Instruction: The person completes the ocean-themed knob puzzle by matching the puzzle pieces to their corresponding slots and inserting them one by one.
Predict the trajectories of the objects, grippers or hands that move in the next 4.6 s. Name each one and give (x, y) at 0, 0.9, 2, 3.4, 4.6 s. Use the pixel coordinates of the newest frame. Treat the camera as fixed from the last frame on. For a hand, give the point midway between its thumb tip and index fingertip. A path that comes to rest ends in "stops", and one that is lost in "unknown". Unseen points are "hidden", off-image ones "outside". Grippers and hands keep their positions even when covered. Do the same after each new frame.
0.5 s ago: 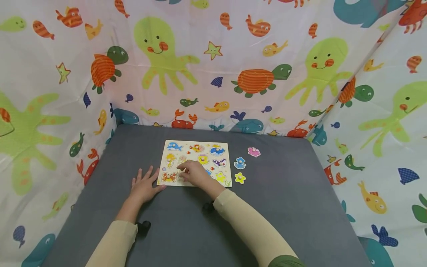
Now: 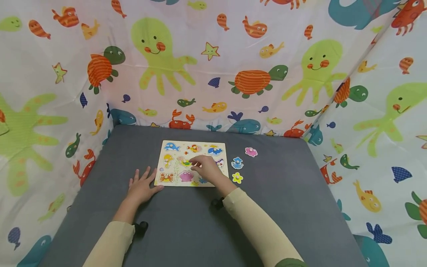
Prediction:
pink shell puzzle piece: (251, 152) (251, 152) (250, 151) (248, 152) (223, 156)
right hand: (192, 164) (224, 151) (251, 148) (248, 149) (223, 155)

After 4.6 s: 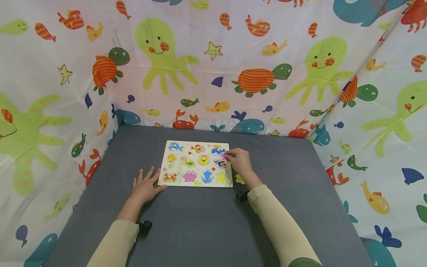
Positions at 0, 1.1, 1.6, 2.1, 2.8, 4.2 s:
pink shell puzzle piece: (226, 156) (199, 166) (191, 172) (188, 176) stops
right hand: (226, 155) (199, 164) (191, 170) (188, 173) (188, 175) (213, 160)

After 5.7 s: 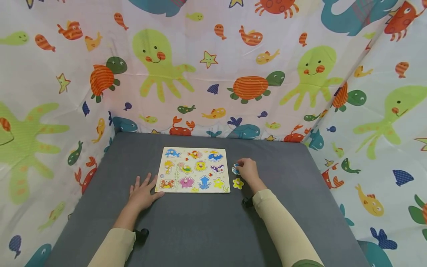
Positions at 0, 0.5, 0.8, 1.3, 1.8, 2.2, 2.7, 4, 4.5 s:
blue squid puzzle piece: (237, 169) (237, 169) (236, 167) (230, 168) (219, 172) (212, 175) (204, 181) stops
right hand: (238, 165) (238, 165) (236, 164) (230, 164) (221, 168) (213, 171) (206, 175) (204, 180) (207, 179)

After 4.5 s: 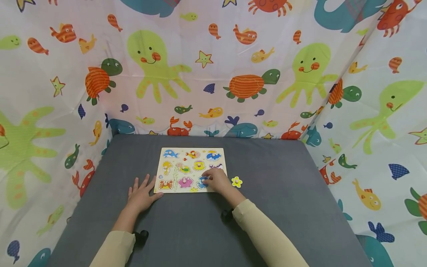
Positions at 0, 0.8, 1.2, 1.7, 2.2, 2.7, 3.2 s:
yellow starfish puzzle piece: (237, 182) (237, 182) (237, 182) (237, 182) (234, 181) (225, 181) (217, 182)
right hand: (205, 178) (228, 171) (237, 173) (236, 180) (234, 179) (226, 177) (218, 178)

